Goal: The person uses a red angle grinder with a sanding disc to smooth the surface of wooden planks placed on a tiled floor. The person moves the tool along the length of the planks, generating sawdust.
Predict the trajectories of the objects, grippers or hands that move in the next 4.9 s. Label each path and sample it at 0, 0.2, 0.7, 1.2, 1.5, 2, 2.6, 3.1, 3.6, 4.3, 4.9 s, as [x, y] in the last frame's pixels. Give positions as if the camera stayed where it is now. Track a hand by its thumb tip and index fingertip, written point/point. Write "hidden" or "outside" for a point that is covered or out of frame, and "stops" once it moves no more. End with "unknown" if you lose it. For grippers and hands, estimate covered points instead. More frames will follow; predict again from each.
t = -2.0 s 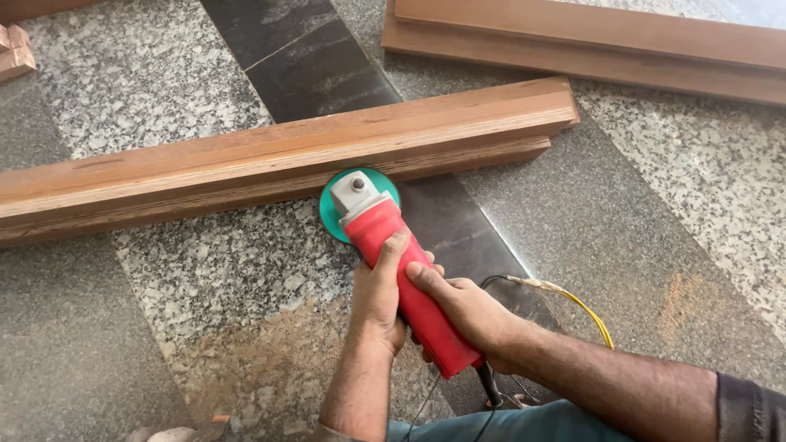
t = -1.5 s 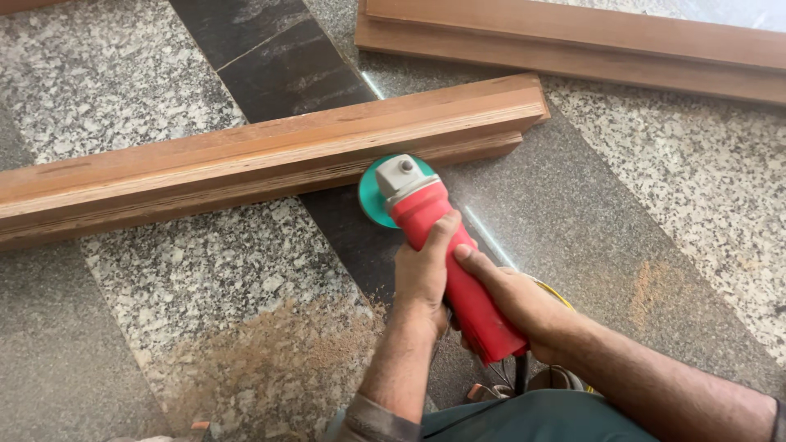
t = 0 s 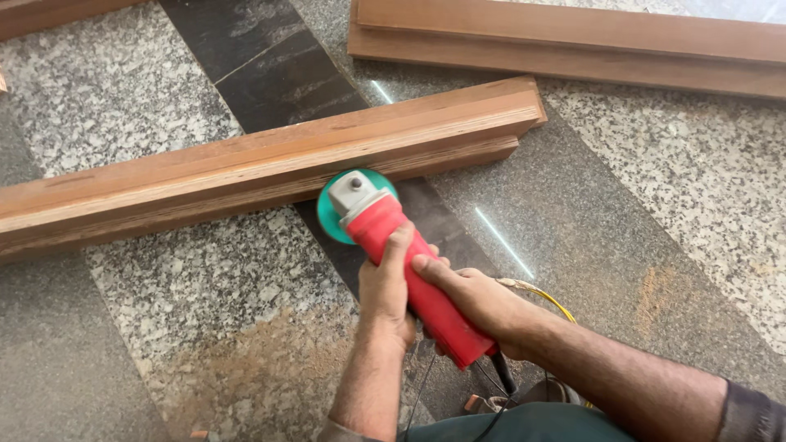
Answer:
red angle grinder with green disc: [395, 255] [437, 251] [323, 269] [438, 247] [487, 238] [501, 231] [564, 215] [503, 254] outside outside outside
left hand: [402, 228]/[412, 232] [452, 224]/[460, 232] [321, 243]/[338, 245] [455, 217]/[461, 226] [505, 210]/[504, 219] [523, 203]/[517, 215] [598, 184]/[583, 192] [553, 262]/[542, 251] outside/[36, 339] outside outside
right hand: [425, 261]/[421, 308] [466, 253]/[457, 299] [347, 274]/[357, 322] [466, 248]/[453, 297] [515, 245]/[488, 289] [532, 237]/[504, 285] [596, 217]/[559, 264] [553, 300]/[526, 285] [356, 220]/[373, 164] [221, 219]/[213, 165] [181, 245]/[161, 190]

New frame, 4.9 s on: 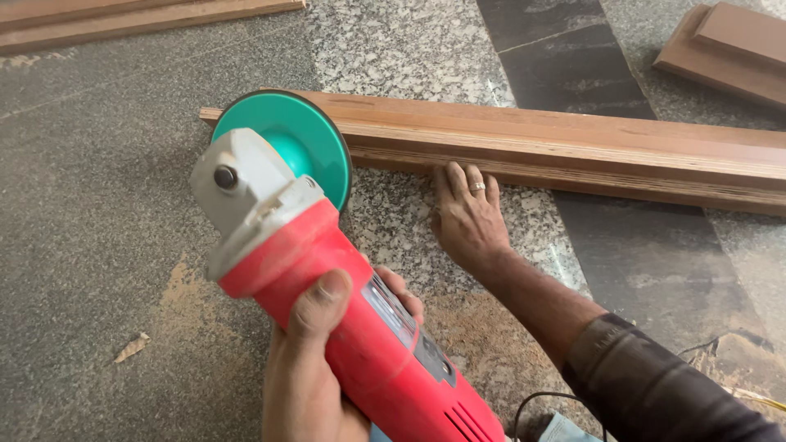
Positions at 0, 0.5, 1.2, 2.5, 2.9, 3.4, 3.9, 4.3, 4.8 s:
red angle grinder with green disc: [307, 264] [338, 244] [371, 244] [443, 266] [460, 270] [459, 270] [481, 274] [545, 285] [553, 284]
left hand: [330, 278]/[342, 246] [352, 221]/[359, 232] [391, 228]/[391, 239] [468, 256]/[460, 266] [488, 262]/[478, 269] [485, 265]/[473, 271] [512, 267]/[500, 276] [582, 283]/[562, 291] [598, 286]/[573, 288]
right hand: [435, 212]/[439, 161] [334, 297]/[339, 308] [352, 295]/[348, 304] [427, 318]/[417, 327] [445, 322]/[431, 332] [442, 327]/[430, 336] [464, 326]/[450, 331] [524, 332]/[505, 339] [534, 337]/[514, 347]

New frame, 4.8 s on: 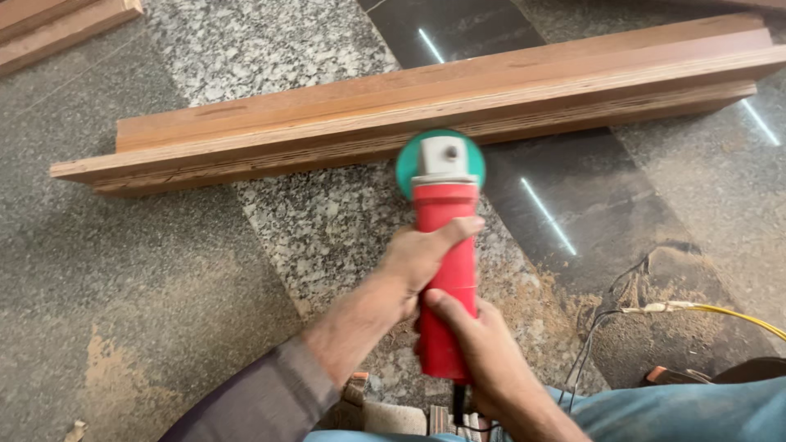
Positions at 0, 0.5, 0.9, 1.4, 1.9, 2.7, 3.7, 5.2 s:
red angle grinder with green disc: [445, 237] [368, 235] [222, 254] [290, 248] [107, 251] [111, 251] [354, 240] [328, 221]
left hand: [480, 227]/[469, 234] [390, 222]/[394, 230] [225, 230]/[250, 238] [302, 233]/[316, 235] [101, 220]/[141, 227] [106, 223]/[148, 232] [376, 222]/[381, 235] [350, 235]/[347, 218]
right hand: [436, 298]/[428, 312] [366, 295]/[361, 308] [223, 311]/[245, 324] [285, 304]/[289, 325] [109, 300]/[152, 314] [108, 302]/[143, 318] [353, 294]/[351, 310] [542, 125]/[590, 80]

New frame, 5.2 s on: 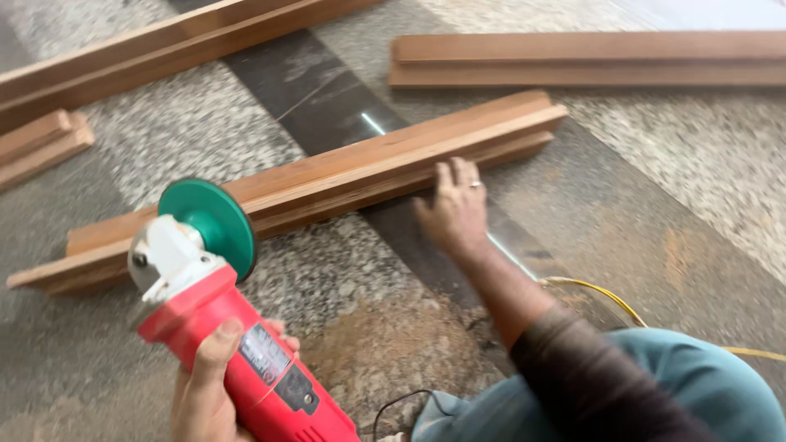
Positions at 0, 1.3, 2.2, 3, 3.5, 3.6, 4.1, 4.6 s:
red angle grinder with green disc: [215, 313] outside [26, 382] [21, 359] [13, 365] [4, 371] [6, 373] outside
stepped wooden plank: [307, 203] [428, 225] [317, 254] stops
stepped wooden plank: [319, 166] [319, 166] [319, 166] [313, 157] [311, 127] [322, 131] [403, 227] [388, 211]
left hand: [228, 324]/[240, 306] outside/[40, 359] [27, 383]/[77, 354] [31, 363]/[74, 341] [30, 355]/[68, 340] [20, 358]/[61, 339] [30, 370]/[53, 348] outside/[45, 356]
right hand: [416, 203]/[445, 165] [444, 221]/[447, 209] [319, 206]/[329, 171] [282, 201]/[282, 143] [333, 148]/[344, 114] [368, 175]/[355, 104] [421, 240]/[403, 211] [404, 219]/[384, 192]

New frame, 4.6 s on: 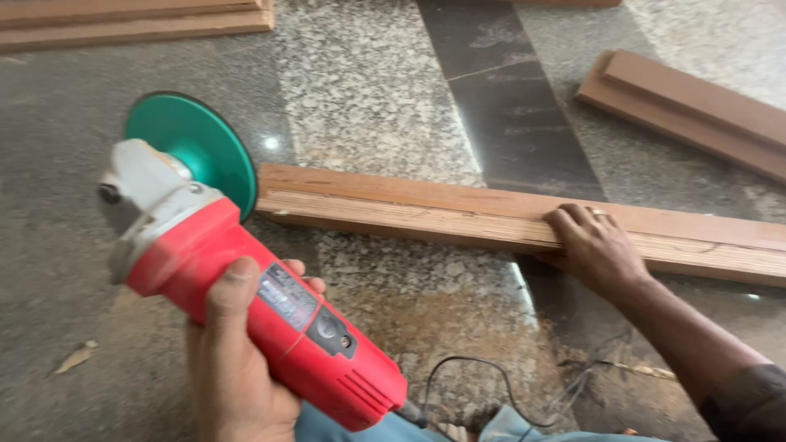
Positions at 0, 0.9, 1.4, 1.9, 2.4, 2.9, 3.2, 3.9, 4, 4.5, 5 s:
red angle grinder with green disc: [221, 258] [246, 270] [387, 302] [360, 297] [356, 306] [386, 306] [330, 273] [318, 286] [353, 299] [493, 334] [428, 321]
stepped wooden plank: [553, 238] [591, 285] stops
left hand: [234, 266]/[248, 247] [261, 255]/[269, 247] [425, 297]/[406, 293] [395, 286]/[378, 288] [395, 295]/[377, 298] [419, 301]/[399, 309] [362, 253]/[349, 263] [352, 269]/[340, 273] [385, 285]/[372, 291] [528, 337]/[493, 325] [464, 320]/[437, 320]
right hand: [554, 251]/[548, 214] [285, 405]/[300, 363] [413, 354]/[376, 381] [388, 335]/[351, 364] [385, 342]/[349, 371] [410, 349]/[369, 373] [356, 304]/[330, 341] [345, 318]/[321, 358] [381, 338]/[348, 367] [514, 384]/[467, 396] [458, 370]/[413, 396]

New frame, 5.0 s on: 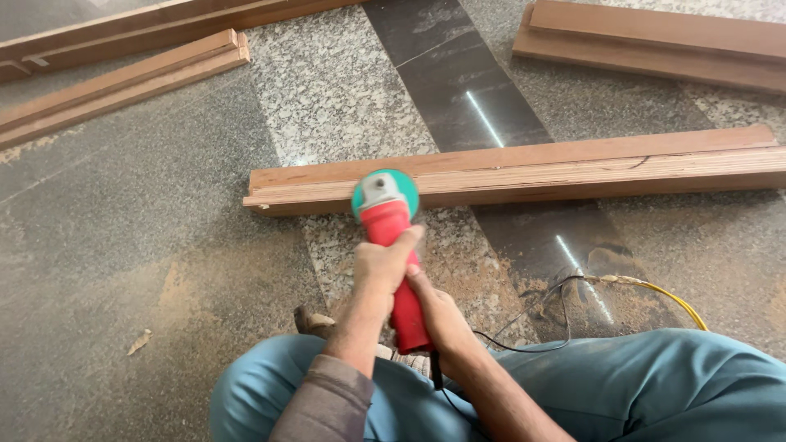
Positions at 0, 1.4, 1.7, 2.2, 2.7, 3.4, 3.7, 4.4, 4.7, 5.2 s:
red angle grinder with green disc: [391, 242] [498, 237] [526, 225] [531, 217] [587, 197] [569, 199] [655, 185] [783, 165] [684, 160] [738, 180]
left hand: [417, 233]/[403, 244] [529, 229]/[502, 237] [559, 225]/[515, 223] [555, 205]/[546, 206] [619, 177]/[597, 183] [602, 178]/[578, 185] [701, 162]/[669, 169] outside/[777, 159] [734, 134]/[705, 147] outside/[757, 172]
right hand: [418, 268]/[394, 302] [527, 268]/[491, 295] [546, 261]/[509, 271] [569, 240]/[551, 279] [623, 212]/[595, 256] [610, 213]/[587, 259] [698, 196]/[662, 241] outside/[774, 211] [733, 173]/[688, 213] outside/[745, 233]

